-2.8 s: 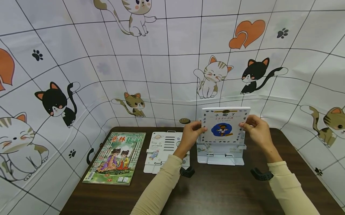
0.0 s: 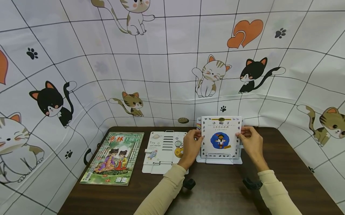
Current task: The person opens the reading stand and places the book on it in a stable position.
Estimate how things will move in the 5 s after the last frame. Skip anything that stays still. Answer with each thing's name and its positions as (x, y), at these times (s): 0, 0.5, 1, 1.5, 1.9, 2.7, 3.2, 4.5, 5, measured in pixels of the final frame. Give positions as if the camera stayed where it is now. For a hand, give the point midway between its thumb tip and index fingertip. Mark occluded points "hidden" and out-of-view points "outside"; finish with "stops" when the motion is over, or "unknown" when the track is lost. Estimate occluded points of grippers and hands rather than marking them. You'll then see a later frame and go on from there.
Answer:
left hand: (200, 134) (200, 134) (198, 134) (182, 138) (164, 143) (152, 169) (152, 171) (151, 171) (146, 158)
right hand: (237, 130) (237, 130) (238, 130) (220, 137) (192, 153) (176, 170) (176, 172) (177, 171) (183, 154)

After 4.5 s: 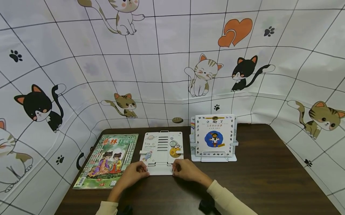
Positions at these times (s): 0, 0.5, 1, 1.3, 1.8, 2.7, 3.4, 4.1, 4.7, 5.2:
white space-themed reading stand: (162, 151) (162, 151) (162, 151) (162, 151) (162, 151) (160, 148) (159, 147) (154, 150) (151, 151) (149, 149)
left hand: (146, 172) (141, 160) (139, 148) (141, 146) (141, 145) (140, 142) (139, 141) (138, 129) (142, 122) (145, 119)
right hand: (172, 171) (178, 154) (178, 151) (178, 150) (176, 150) (177, 147) (177, 140) (168, 154) (154, 159) (147, 159)

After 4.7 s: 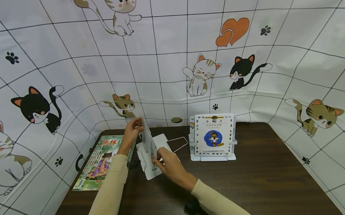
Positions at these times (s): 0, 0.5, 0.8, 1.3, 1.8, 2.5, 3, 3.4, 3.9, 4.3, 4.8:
white space-themed reading stand: (150, 151) (148, 149) (148, 150) (148, 150) (148, 151) (150, 148) (153, 148) (153, 146) (156, 142) (158, 140) (159, 140)
left hand: (141, 122) (144, 120) (141, 124) (145, 146) (146, 147) (139, 152) (138, 154) (133, 146) (133, 136) (136, 131) (138, 128)
right hand: (153, 159) (146, 159) (146, 159) (146, 158) (150, 149) (158, 120) (160, 120) (164, 119) (170, 120) (172, 122) (174, 122)

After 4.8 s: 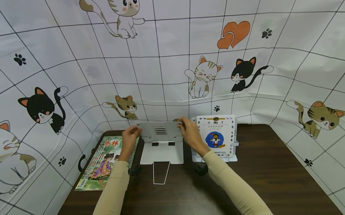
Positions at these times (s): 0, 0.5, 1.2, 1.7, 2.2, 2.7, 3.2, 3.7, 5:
left hand: (140, 129) (140, 129) (140, 130) (140, 130) (140, 129) (140, 130) (140, 131) (139, 136) (139, 136)
right hand: (176, 123) (161, 158) (158, 182) (159, 179) (158, 157) (164, 152) (165, 152) (165, 152) (172, 133)

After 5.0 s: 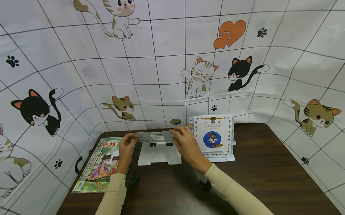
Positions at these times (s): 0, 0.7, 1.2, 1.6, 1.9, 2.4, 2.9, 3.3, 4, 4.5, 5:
white space-themed reading stand: (157, 143) (159, 146) (159, 148) (161, 149) (163, 148) (164, 147) (164, 151) (163, 151) (164, 151) (161, 150) (160, 145)
left hand: (136, 137) (136, 143) (144, 154) (158, 160) (169, 159) (169, 158) (159, 141) (152, 127) (155, 126) (147, 129) (141, 133)
right hand: (169, 133) (173, 127) (171, 121) (165, 118) (160, 117) (160, 118) (173, 128) (174, 145) (170, 155) (172, 150) (178, 136)

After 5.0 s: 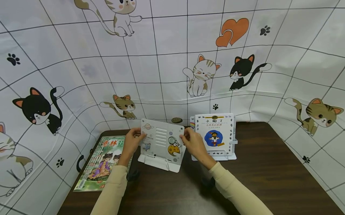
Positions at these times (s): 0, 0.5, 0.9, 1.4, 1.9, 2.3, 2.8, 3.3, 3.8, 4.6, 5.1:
green illustrated magazine: (106, 162) (106, 162) (106, 162) (106, 162) (106, 162) (106, 162) (106, 162) (115, 161) (114, 159) (111, 152) (121, 144)
left hand: (142, 131) (142, 133) (142, 133) (140, 133) (124, 141) (104, 149) (98, 155) (98, 155) (96, 153) (93, 149) (104, 142)
right hand: (179, 135) (180, 127) (180, 125) (180, 126) (161, 145) (140, 158) (131, 161) (133, 163) (135, 164) (135, 153) (148, 147)

